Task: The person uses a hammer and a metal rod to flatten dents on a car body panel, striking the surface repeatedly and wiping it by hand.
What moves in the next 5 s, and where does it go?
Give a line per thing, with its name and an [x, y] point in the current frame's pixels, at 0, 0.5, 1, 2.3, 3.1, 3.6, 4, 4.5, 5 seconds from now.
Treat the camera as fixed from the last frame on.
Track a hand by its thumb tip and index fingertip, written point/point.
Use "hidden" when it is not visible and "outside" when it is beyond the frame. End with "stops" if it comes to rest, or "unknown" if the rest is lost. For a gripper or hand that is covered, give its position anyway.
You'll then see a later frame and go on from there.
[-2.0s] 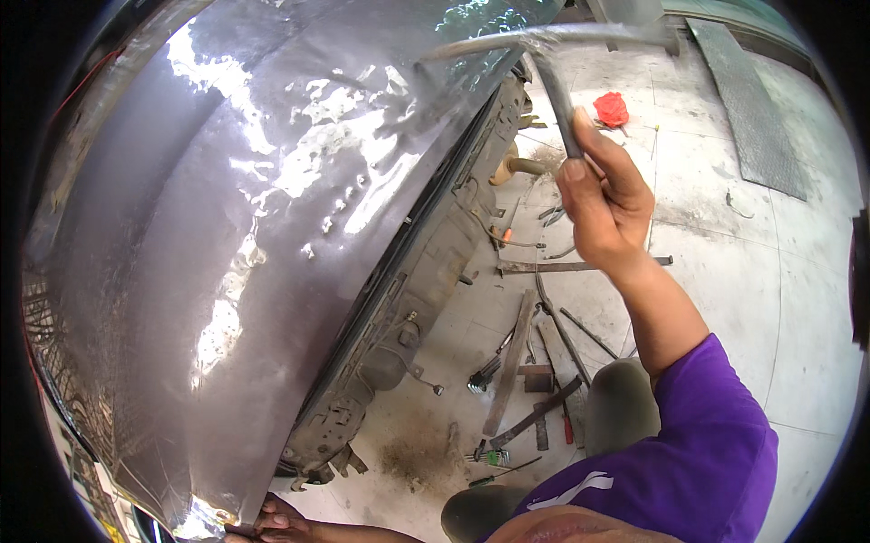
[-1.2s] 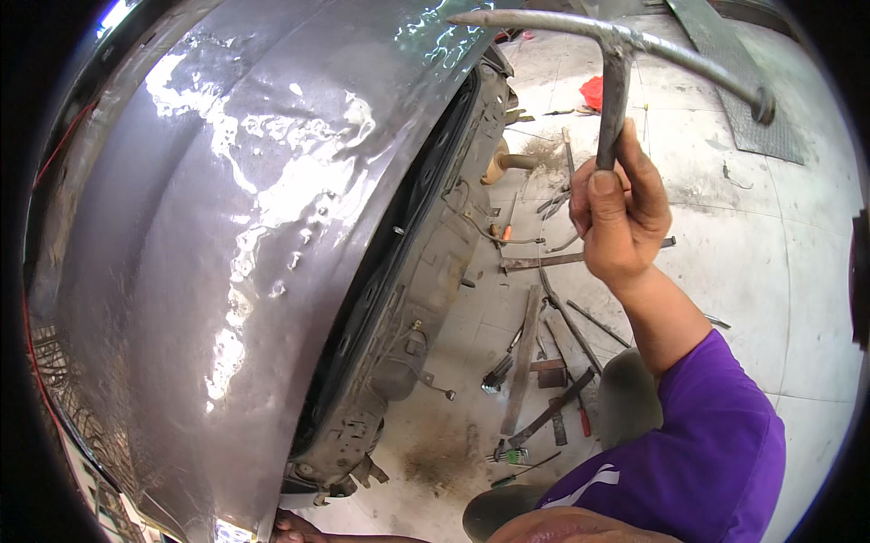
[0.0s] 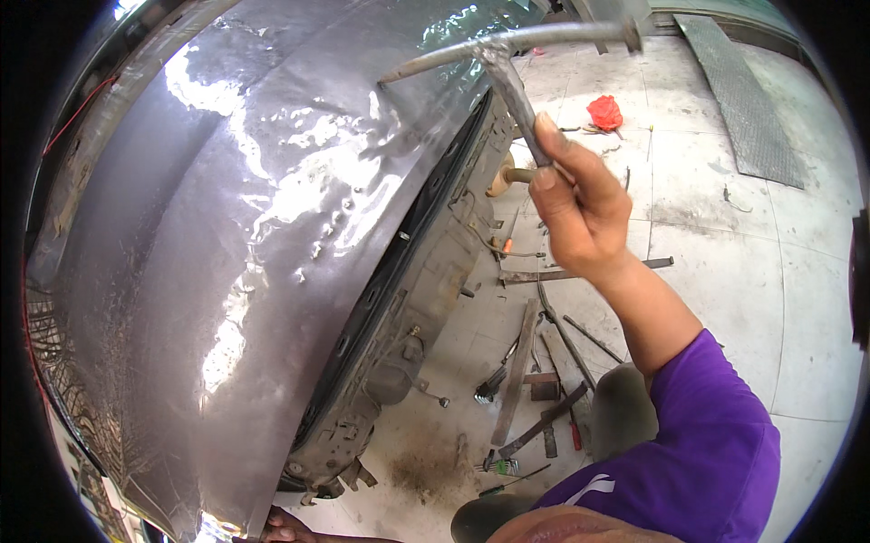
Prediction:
T-shaped metal pick hammer: [506, 76] [655, 103] [631, 76] [481, 79] [459, 181] [507, 194] [553, 280] [558, 333] [575, 337]
dark grey Honda tailgate: [217, 231] [240, 257] [253, 253] [247, 227] [261, 278] [272, 285] [288, 275] [291, 122] [291, 122]
left hand: [238, 539]/[234, 536] outside outside/[256, 525] [284, 511]/[260, 491] [322, 475]/[342, 454] [325, 476]/[341, 448] [325, 471]/[337, 446] [410, 459]/[412, 450] [482, 488]/[481, 479]
right hand: [553, 182]/[546, 133] [639, 175]/[642, 112] [614, 189]/[620, 120] [530, 155]/[516, 107] [500, 238]/[480, 201] [530, 244]/[522, 214] [563, 313]/[563, 296] [566, 353]/[569, 345] [591, 365]/[592, 354]

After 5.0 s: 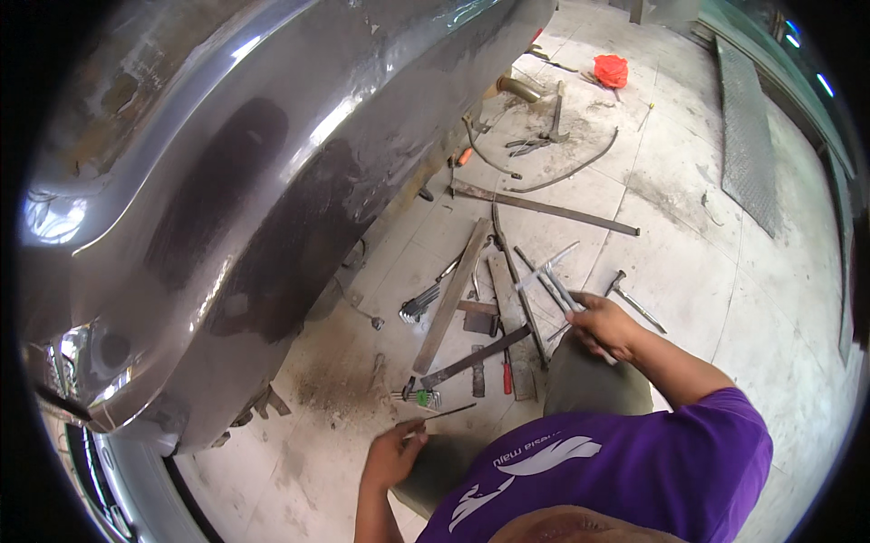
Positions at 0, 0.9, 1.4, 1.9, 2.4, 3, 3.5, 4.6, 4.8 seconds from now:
T-shaped metal pick hammer: [555, 281] [621, 403] [676, 411] [736, 461] [721, 477] [664, 330] [583, 55] [570, 58] [552, 74]
left hand: [425, 437]/[420, 423] [473, 503]/[468, 501] [553, 105]/[560, 73] [492, 92]/[513, 58] [475, 123]/[497, 89] unknown
right hand: [570, 318]/[565, 303] [644, 435]/[647, 428] [677, 451]/[674, 458] [728, 489]/[724, 498] [714, 503]/[707, 509] [667, 382]/[656, 374] [546, 73]/[562, 77] [534, 81]/[550, 82] [527, 91]/[537, 95]

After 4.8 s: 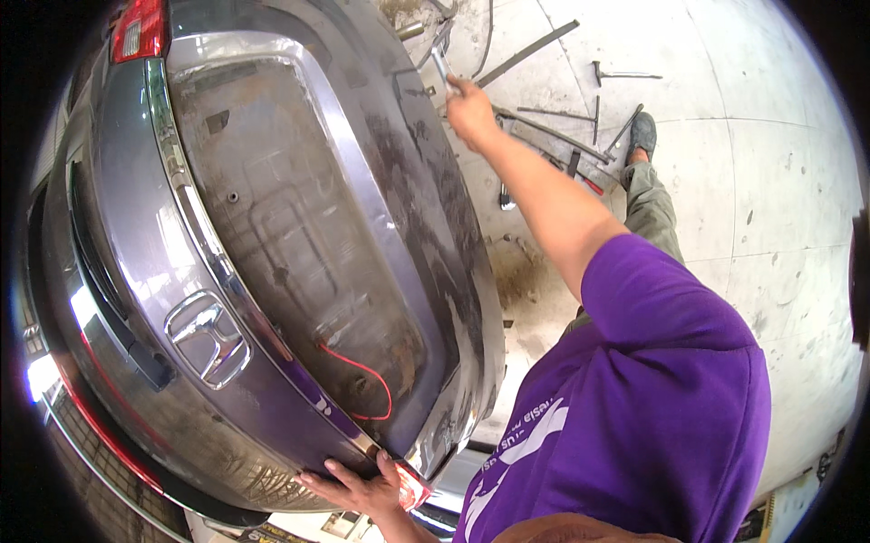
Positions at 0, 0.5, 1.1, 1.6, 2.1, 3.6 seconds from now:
T-shaped metal pick hammer: [439, 62] [445, 68] [462, 76] [467, 106] [463, 106] [627, 97]
right hand: [449, 98]/[449, 83] [458, 101]/[463, 86] [469, 117]/[473, 104] [475, 144]/[477, 130] [469, 143]/[472, 126] [651, 119]/[655, 115]

